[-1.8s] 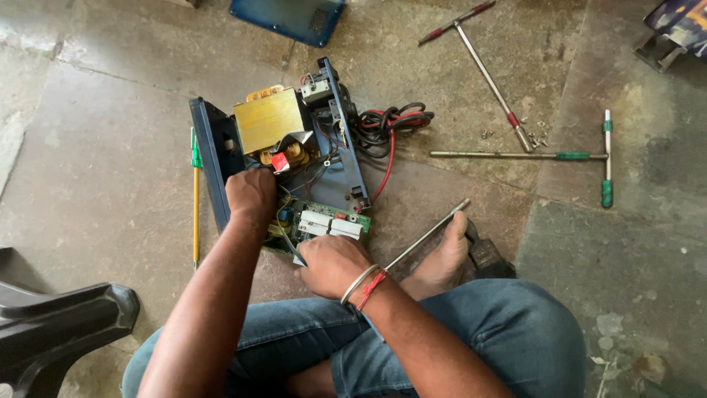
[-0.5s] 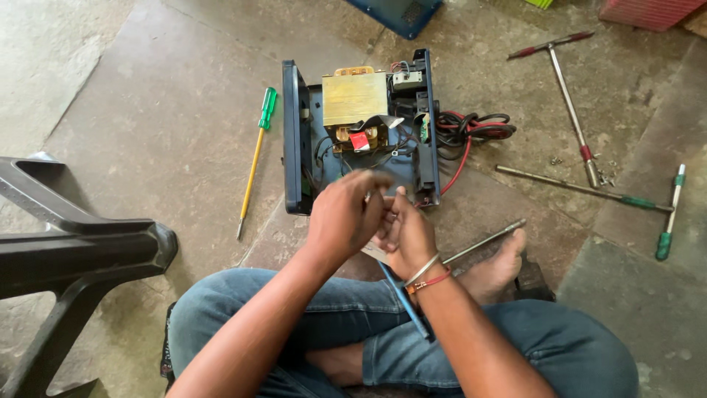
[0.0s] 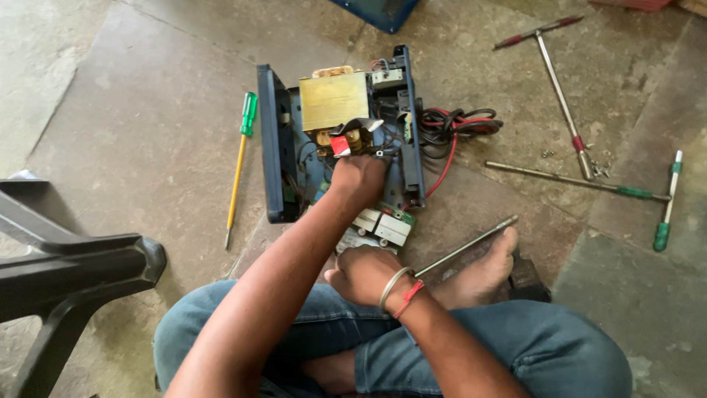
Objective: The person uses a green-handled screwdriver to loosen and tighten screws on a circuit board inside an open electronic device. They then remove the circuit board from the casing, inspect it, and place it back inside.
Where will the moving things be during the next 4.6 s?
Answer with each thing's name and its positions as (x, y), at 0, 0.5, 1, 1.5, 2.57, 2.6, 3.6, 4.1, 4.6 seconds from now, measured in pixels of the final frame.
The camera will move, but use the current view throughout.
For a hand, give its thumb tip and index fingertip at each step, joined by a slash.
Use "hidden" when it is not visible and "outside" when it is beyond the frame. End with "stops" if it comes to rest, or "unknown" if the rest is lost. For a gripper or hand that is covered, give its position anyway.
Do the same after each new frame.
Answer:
green circuit board with silver heat sinks: (370, 227) (370, 225) (373, 224) (367, 228) (374, 224) (373, 224) (341, 227) (344, 222) (348, 224)
left hand: (376, 177)/(380, 174) (378, 185)/(390, 161) (379, 194)/(393, 168) (377, 181)/(393, 161) (387, 180)/(378, 174) (387, 185)/(380, 178) (286, 205)/(284, 195) (296, 205)/(291, 192) (269, 192)/(258, 169)
right hand: (331, 275)/(349, 280) (330, 276)/(349, 280) (331, 276)/(349, 279) (328, 278)/(348, 285) (351, 262)/(365, 261) (356, 254)/(370, 255) (559, 152)/(562, 142) (583, 146)/(590, 137) (377, 246)/(386, 225)

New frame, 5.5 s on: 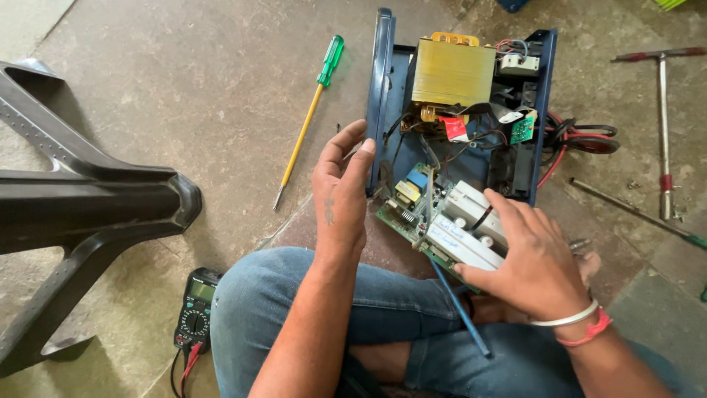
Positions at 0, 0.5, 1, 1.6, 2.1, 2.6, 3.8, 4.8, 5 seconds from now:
green circuit board with silver heat sinks: (444, 221) (465, 224) (456, 234) (446, 229) (448, 226) (448, 226) (438, 222) (427, 216) (426, 216)
dark brush with hollow handle: (587, 308) (587, 308) (587, 308) (587, 308) (587, 308) (587, 308) (514, 183) (485, 175) (498, 160)
left hand: (369, 145)/(363, 123) (352, 144)/(349, 121) (316, 148)/(312, 116) (340, 126)/(333, 114) (333, 128)/(326, 116) (329, 103)/(326, 98) (486, 266)/(506, 229) (482, 261)/(500, 223) (482, 262)/(499, 221)
right hand: (464, 270)/(491, 189) (486, 255)/(504, 191) (482, 278)/(497, 194) (479, 273)/(489, 192) (589, 205)/(591, 178) (619, 244)/(625, 235) (502, 176)/(512, 159) (468, 167)/(479, 158) (475, 151)/(488, 145)

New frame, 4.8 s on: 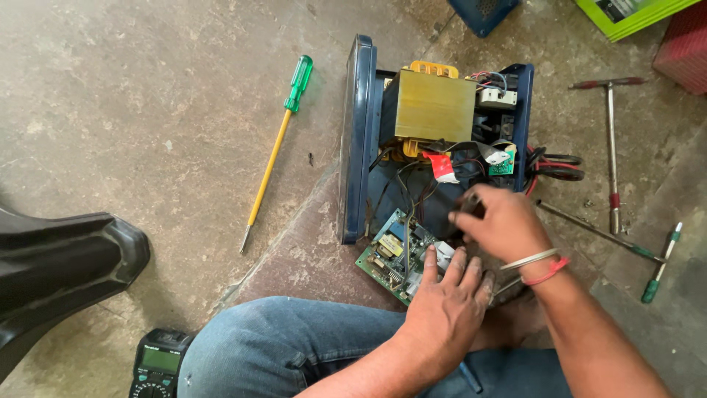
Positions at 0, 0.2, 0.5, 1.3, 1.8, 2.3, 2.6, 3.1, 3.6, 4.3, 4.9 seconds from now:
green circuit board with silver heat sinks: (414, 263) (413, 263) (413, 264) (415, 262) (410, 272) (419, 265) (427, 284) (427, 284) (418, 286) (436, 260) (417, 260)
dark brush with hollow handle: (464, 210) (478, 198) (464, 206) (457, 212) (412, 223) (411, 194) (393, 211) (403, 206) (394, 216) (526, 203) (481, 285)
left hand: (472, 311)/(487, 270) (472, 313)/(487, 269) (473, 313)/(487, 269) (475, 308)/(489, 272) (485, 336)/(495, 282) (483, 337)/(485, 284) (416, 305)/(408, 277) (360, 293)/(357, 266) (353, 273)/(359, 262) (393, 265)/(392, 259) (387, 260)/(387, 257)
right hand: (454, 210)/(464, 199) (463, 196)/(474, 188) (451, 204)/(466, 193) (449, 206)/(460, 200) (413, 239)/(415, 218) (407, 203)/(411, 181) (398, 213)/(400, 199) (412, 217)/(413, 198) (411, 218)/(411, 198) (512, 201)/(498, 192) (449, 285)/(453, 246)

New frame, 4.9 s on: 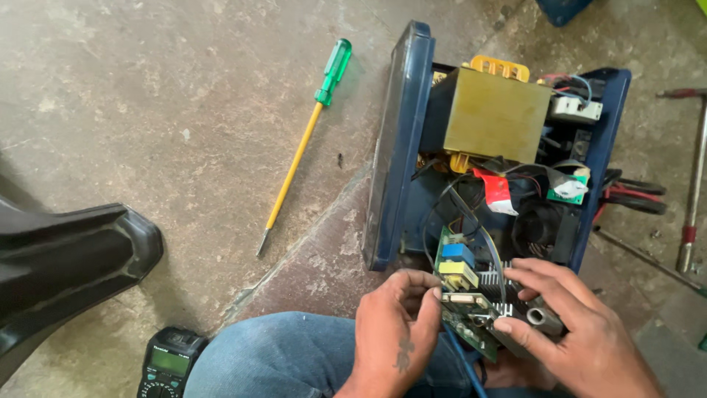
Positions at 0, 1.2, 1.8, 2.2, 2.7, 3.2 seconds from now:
green circuit board with silver heat sinks: (475, 296) (473, 296) (471, 296) (472, 298) (502, 309) (548, 347)
dark brush with hollow handle: (538, 317) (529, 330) (527, 331) (524, 333) (506, 324) hidden
left hand: (435, 290)/(433, 283) (422, 295)/(425, 286) (419, 296)/(425, 288) (423, 293)/(421, 280) (420, 276)/(415, 273) (437, 277)/(427, 265)
right hand: (506, 323)/(513, 275) (505, 348)/(520, 275) (507, 351)/(522, 277) (499, 349)/(516, 277) (498, 345)/(519, 275) (498, 345)/(527, 290)

